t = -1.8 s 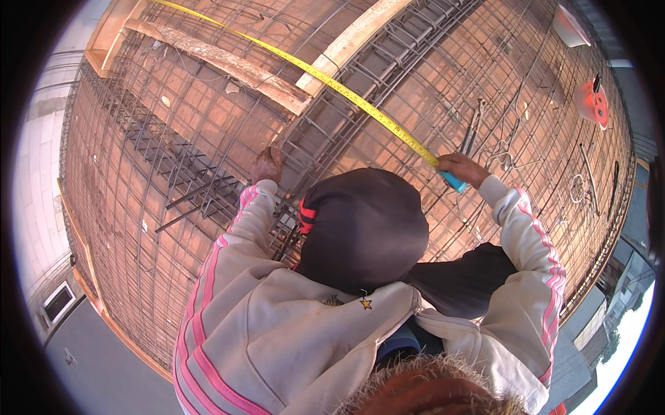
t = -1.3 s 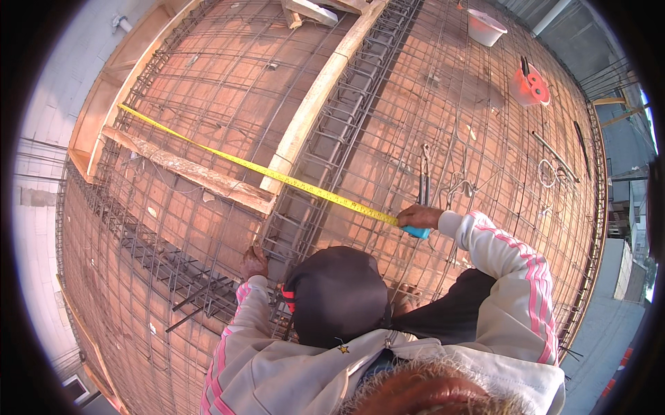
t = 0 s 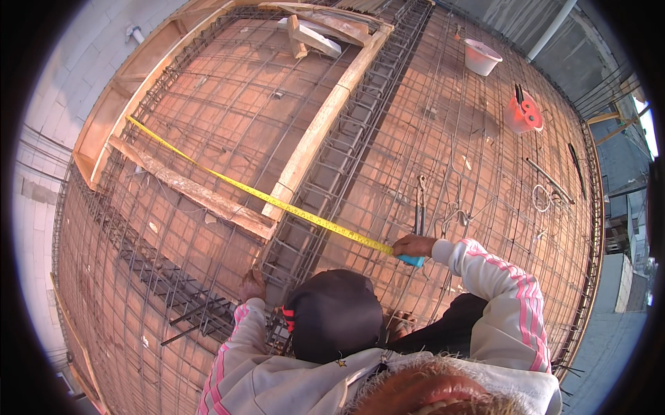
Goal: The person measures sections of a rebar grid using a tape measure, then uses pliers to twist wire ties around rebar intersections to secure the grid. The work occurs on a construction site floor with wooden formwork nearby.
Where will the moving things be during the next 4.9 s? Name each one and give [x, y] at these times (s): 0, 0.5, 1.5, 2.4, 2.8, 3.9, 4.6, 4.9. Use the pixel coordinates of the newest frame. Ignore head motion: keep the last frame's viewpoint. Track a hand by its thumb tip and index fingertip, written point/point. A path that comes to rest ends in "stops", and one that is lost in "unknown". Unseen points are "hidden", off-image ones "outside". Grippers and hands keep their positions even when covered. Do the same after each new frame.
blue tape measure with yellow blade: [410, 258] [412, 258] [410, 257] [412, 257] [412, 258] [412, 265] [393, 275] [386, 287]
right hand: [394, 253]/[393, 254] [395, 252]/[394, 252] [394, 251]/[393, 253] [395, 251]/[394, 251] [396, 251]/[394, 252] [394, 259]/[393, 259] [375, 270]/[375, 273] [370, 283]/[369, 286]

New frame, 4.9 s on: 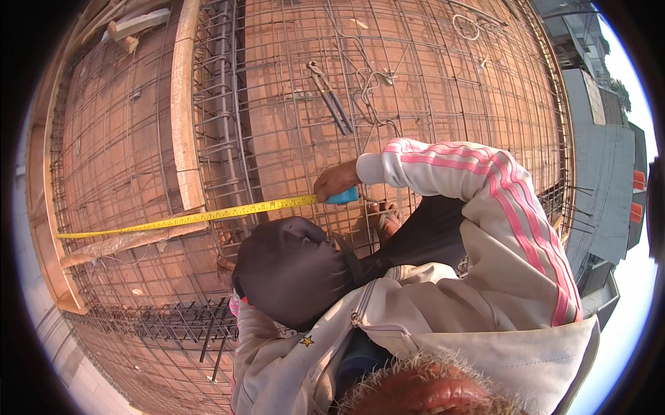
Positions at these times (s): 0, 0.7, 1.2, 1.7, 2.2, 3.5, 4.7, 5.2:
blue tape measure with yellow blade: [341, 194] [349, 172] [362, 171] [346, 175] [336, 185] [275, 209] [280, 207] [283, 207]
long metal pliers with dark handles: [329, 96] [329, 96] [329, 96] [329, 96] [329, 96] [329, 96] [328, 95] [324, 84]
left hand: [217, 256]/[220, 259] [222, 254]/[221, 254] [143, 212]/[153, 198] [239, 185]/[242, 177] [244, 171]/[258, 164] [249, 206]/[274, 196] [252, 190]/[277, 188] [267, 186]/[282, 191]
right hand: [322, 201]/[324, 202] [325, 174]/[327, 173] [336, 173]/[334, 169] [323, 177]/[312, 166] [313, 184]/[307, 164] [397, 92]/[399, 92] [326, 98]/[341, 88] [327, 101]/[337, 94]

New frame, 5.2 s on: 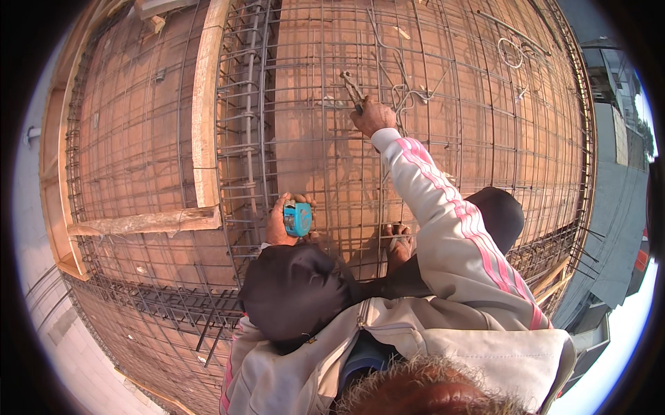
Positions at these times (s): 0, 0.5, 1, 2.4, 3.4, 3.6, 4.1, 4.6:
blue tape measure with yellow blade: [297, 218] [227, 213] [252, 391] hidden [30, 254] [28, 225] [32, 203] hidden
long metal pliers with dark handles: [356, 95] [370, 84] [534, 248] outside outside outside outside hidden
left hand: [284, 194]/[299, 201] [201, 182]/[223, 188] [222, 371]/[240, 376] unknown
right hand: [357, 113]/[368, 106] [372, 104]/[381, 101] [537, 261]/[534, 250] outside outside outside outside unknown

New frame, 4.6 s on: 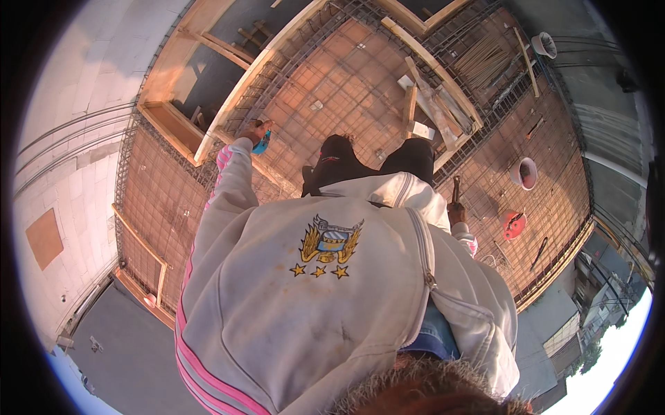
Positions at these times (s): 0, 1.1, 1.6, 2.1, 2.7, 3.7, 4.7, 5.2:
blue tape measure with yellow blade: [262, 141] outside outside [337, 19] [353, 38] [369, 72] hidden hidden
long metal pliers with dark handles: [455, 197] [420, 92] [438, 74] [437, 75] [383, 43] [377, 45] stops
left hand: [273, 123]/[267, 128] outside outside [346, 5]/[340, 14] [362, 39]/[357, 36] [367, 75]/[379, 71] [366, 61]/[371, 58] [359, 9]/[357, 8]
right hand: [447, 205]/[448, 208] [415, 101]/[416, 101] [433, 82]/[433, 85] [432, 85]/[434, 87] [387, 54]/[390, 55] [378, 54]/[383, 57] [389, 15]/[395, 17] [389, 19]/[394, 19]

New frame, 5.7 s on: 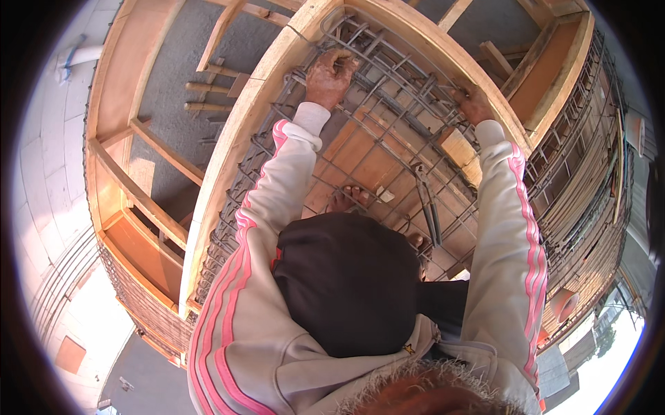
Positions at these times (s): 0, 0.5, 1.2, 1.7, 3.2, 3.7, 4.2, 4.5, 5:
left hand: [356, 65]/[350, 59] [367, 79]/[361, 68] [363, 79]/[362, 66] [367, 78]/[361, 66] [367, 75]/[361, 62] [368, 74]/[363, 60] stops

